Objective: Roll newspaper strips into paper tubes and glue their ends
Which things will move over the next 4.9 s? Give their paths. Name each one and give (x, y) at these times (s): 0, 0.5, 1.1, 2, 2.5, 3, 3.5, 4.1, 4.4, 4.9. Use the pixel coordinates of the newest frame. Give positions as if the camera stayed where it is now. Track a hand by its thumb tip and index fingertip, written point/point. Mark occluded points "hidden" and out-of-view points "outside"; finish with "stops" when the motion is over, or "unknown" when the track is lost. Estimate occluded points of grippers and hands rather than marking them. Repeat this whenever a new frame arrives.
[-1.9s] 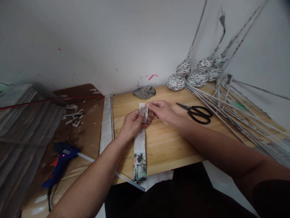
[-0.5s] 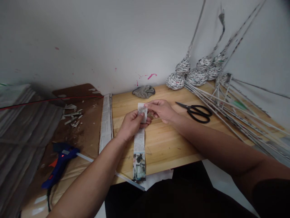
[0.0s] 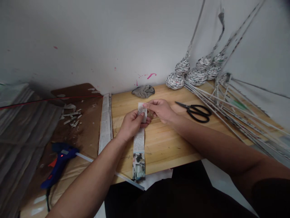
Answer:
newspaper strip: (139, 139) (139, 140) (139, 140) (139, 140) (142, 141) (141, 141) (145, 140) (147, 140) stops
left hand: (148, 112)/(149, 114) (150, 113)/(148, 114) (148, 111)/(149, 115) (150, 115)/(152, 120) (152, 116)/(156, 120) (152, 115)/(154, 120) (154, 116)/(156, 119) (154, 116)/(157, 121) stops
right hand: (143, 104)/(145, 108) (141, 105)/(146, 108) (141, 108)/(141, 112) (138, 110)/(147, 111) (142, 111)/(142, 111) (142, 111)/(144, 114) (141, 109)/(145, 111) (141, 111)/(144, 112) (141, 111)/(145, 114) (142, 112)/(144, 115)

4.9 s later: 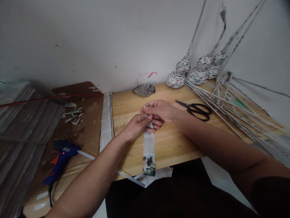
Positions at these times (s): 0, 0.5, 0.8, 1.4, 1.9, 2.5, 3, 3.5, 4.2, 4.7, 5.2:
newspaper strip: (149, 138) (148, 138) (147, 137) (146, 136) (146, 136) (144, 136) stops
left hand: (155, 116)/(160, 121) (155, 116)/(160, 119) (154, 116)/(159, 119) (155, 117)/(159, 120) (154, 116)/(159, 119) (156, 117)/(159, 121) (156, 117)/(159, 122) (157, 118)/(159, 123) (157, 118)/(159, 124) (157, 118)/(157, 124) (158, 121)/(160, 123)
right hand: (143, 111)/(145, 113) (144, 109)/(147, 111) (144, 110)/(145, 113) (144, 110)/(146, 114) (144, 110)/(146, 114) (145, 107)/(147, 110) (145, 106)/(149, 108) (144, 106)/(150, 109) (144, 108)/(148, 112) stops

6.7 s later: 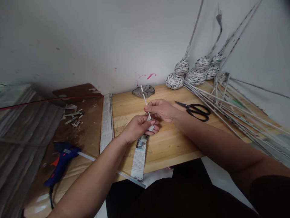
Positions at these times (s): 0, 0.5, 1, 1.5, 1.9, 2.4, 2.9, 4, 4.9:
left hand: (157, 121)/(159, 124) (158, 122)/(158, 125) (157, 121)/(158, 126) (158, 120)/(158, 125) (159, 121)/(160, 126) (158, 121)/(159, 127) (157, 120)/(158, 125) (159, 121)/(159, 125) (152, 113)/(153, 118)
right hand: (144, 109)/(147, 111) (145, 110)/(146, 113) (142, 109)/(149, 112) (145, 108)/(147, 110) (146, 108)/(147, 112) (145, 108)/(147, 113) (143, 109)/(149, 112) (146, 111)/(148, 114) (143, 94)/(143, 95)

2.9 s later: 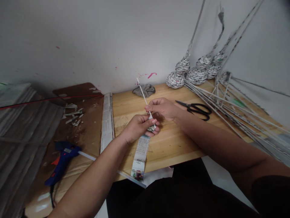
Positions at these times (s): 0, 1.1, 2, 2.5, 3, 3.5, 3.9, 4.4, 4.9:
newspaper strip: (146, 137) (146, 137) (143, 133) (145, 135) (146, 135) (147, 136) (146, 136) (152, 129) (153, 129)
left hand: (158, 120)/(159, 124) (159, 121)/(160, 125) (153, 113)/(154, 117) (157, 117)/(157, 121) (158, 119)/(158, 122) (159, 122)/(160, 125) stops
right hand: (144, 108)/(149, 111) (146, 110)/(149, 113) (143, 93)/(143, 94) (146, 107)/(142, 112) (144, 108)/(144, 111) (146, 111)/(150, 115) stops

